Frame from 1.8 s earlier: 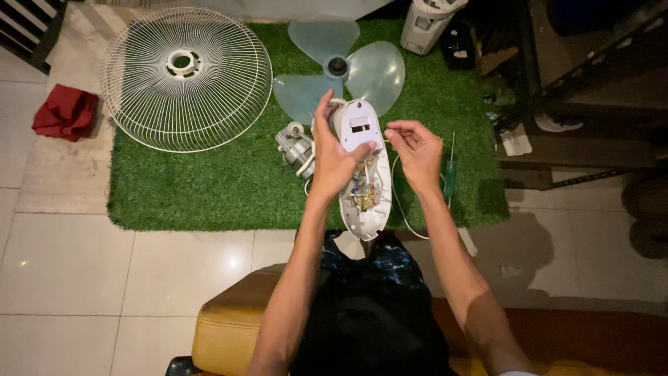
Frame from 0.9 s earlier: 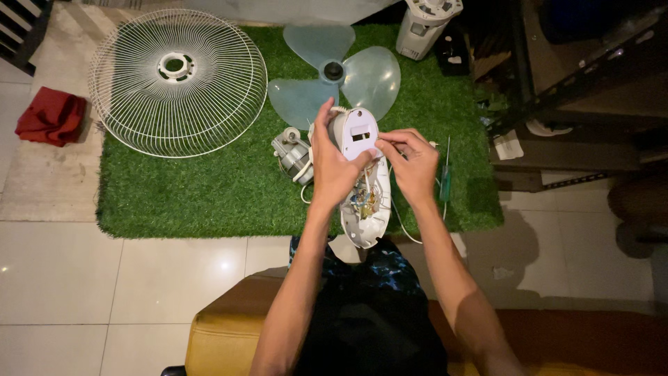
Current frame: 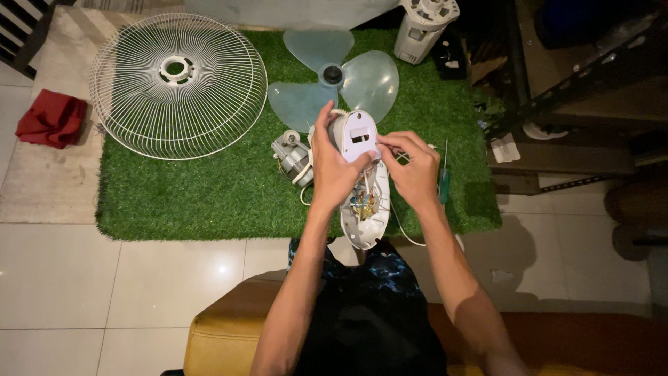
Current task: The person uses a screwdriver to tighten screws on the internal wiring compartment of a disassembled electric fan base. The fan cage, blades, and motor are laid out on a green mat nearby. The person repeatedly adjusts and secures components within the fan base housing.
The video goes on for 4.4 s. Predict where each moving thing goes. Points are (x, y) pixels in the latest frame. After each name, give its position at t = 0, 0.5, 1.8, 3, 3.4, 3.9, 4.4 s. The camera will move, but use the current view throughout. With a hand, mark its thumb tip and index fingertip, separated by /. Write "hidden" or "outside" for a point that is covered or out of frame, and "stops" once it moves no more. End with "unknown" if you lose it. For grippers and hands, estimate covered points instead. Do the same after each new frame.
green-handled screwdriver: (445, 179) (445, 179) (445, 179) (445, 179) (445, 179) (445, 179) (459, 182)
left hand: (372, 157)/(328, 102) (372, 156)/(328, 102) (368, 149)/(363, 97) (379, 144)/(375, 130) (379, 149)/(376, 134) (376, 152)/(376, 139) (379, 153)/(377, 141)
right hand: (381, 147)/(380, 135) (379, 148)/(380, 139) (378, 147)/(380, 140) (385, 146)/(383, 137) (384, 145)/(389, 134) (404, 157)/(408, 150) (442, 197)/(462, 181)

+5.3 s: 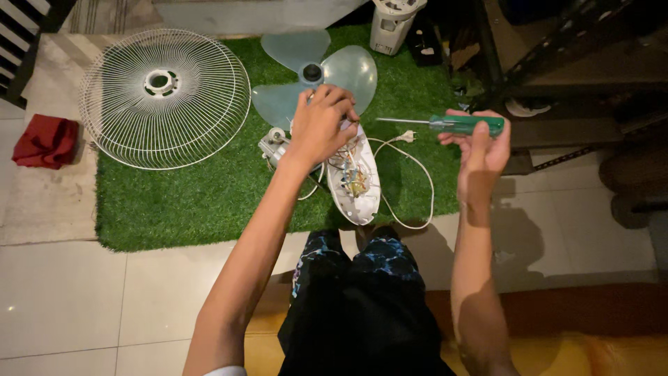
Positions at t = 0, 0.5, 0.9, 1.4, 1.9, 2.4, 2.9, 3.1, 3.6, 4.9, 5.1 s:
green-handled screwdriver: (447, 123) (416, 128) (416, 126) (414, 124) (411, 123) (411, 121) (410, 120) (408, 119) (402, 120) (363, 118) (359, 114)
right hand: (482, 123)/(478, 114) (456, 133)/(456, 121) (458, 136)/(457, 122) (457, 135)/(457, 122) (461, 136)/(459, 125) (459, 135)/(458, 124) (454, 132)/(457, 121) (454, 130)/(458, 121) (443, 126)/(452, 122) (361, 126)/(365, 128) (359, 124)/(363, 128)

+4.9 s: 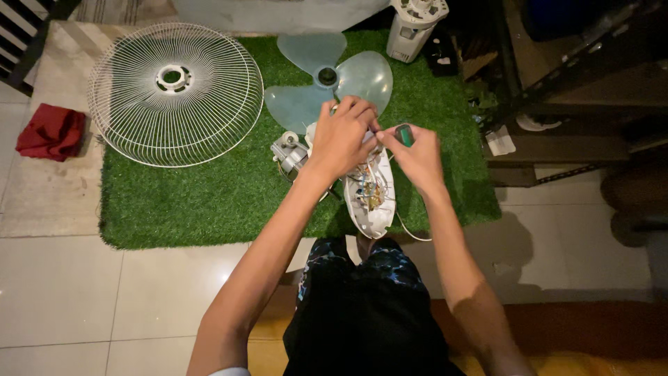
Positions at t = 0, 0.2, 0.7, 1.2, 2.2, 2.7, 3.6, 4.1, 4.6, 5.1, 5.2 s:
green-handled screwdriver: (406, 139) (404, 137) (409, 135) (405, 134) (417, 143) (450, 142) (451, 154) (452, 152) (453, 146) (455, 141) (455, 141)
left hand: (375, 141)/(373, 129) (375, 140)/(372, 125) (377, 145)/(374, 125) (376, 141)/(373, 125) (374, 142)/(373, 131) (375, 143)/(373, 132) (374, 143)/(373, 132) (374, 142)/(373, 131) (374, 145)/(380, 122) (372, 146)/(387, 119) (372, 147)/(387, 119)
right hand: (382, 136)/(385, 138) (380, 134)/(383, 138) (383, 134)/(384, 138) (381, 133)/(382, 135) (405, 133)/(400, 132) (481, 141)/(469, 135) (483, 156)/(475, 148) (464, 162)/(482, 141) (474, 148)/(481, 142) stops

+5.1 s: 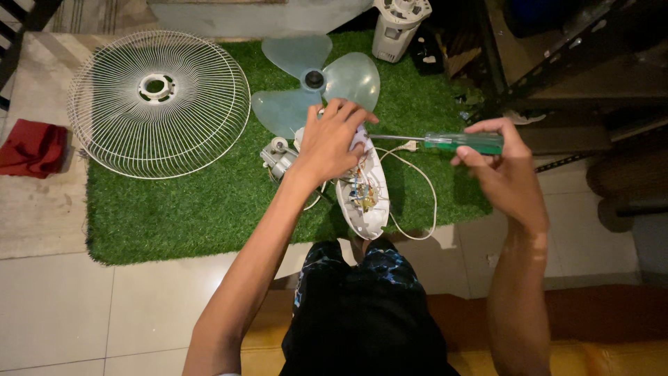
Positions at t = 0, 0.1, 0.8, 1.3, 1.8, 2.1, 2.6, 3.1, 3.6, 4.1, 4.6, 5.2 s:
right hand: (459, 150)/(468, 136) (461, 145)/(466, 138) (451, 127)/(460, 125) (457, 138)/(466, 116) (461, 139)/(474, 114) (457, 141)/(464, 129) (455, 144)/(461, 126) (458, 144)/(467, 115) (463, 137)/(481, 119) (464, 132)/(472, 133) (461, 145)/(468, 133) (464, 140)/(469, 134)

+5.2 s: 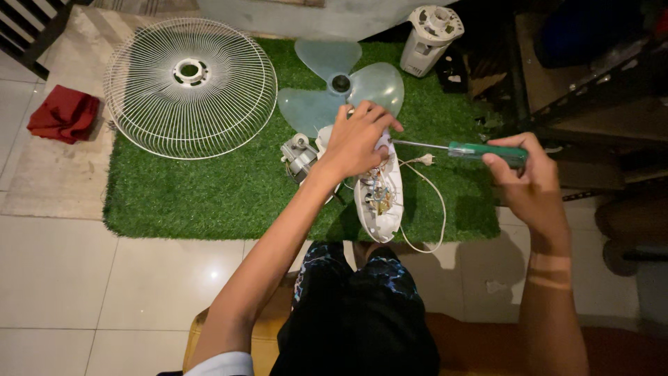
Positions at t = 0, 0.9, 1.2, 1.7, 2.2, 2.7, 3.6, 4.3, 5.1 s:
right hand: (487, 159)/(492, 153) (491, 148)/(492, 152) (488, 161)/(501, 135) (484, 155)/(498, 141) (489, 145)/(493, 145) (483, 159)/(490, 143) (482, 150)/(487, 153) (484, 159)/(492, 155) (479, 160)/(494, 141)

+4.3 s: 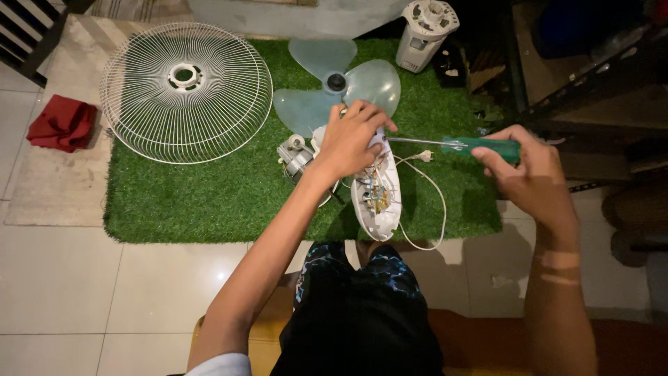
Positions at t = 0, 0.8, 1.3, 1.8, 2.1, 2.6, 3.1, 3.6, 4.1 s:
right hand: (479, 153)/(487, 149) (473, 154)/(488, 135) (475, 143)/(479, 137) (468, 150)/(478, 135) (468, 155)/(482, 130) (474, 144)/(479, 136) (471, 151)/(478, 132) stops

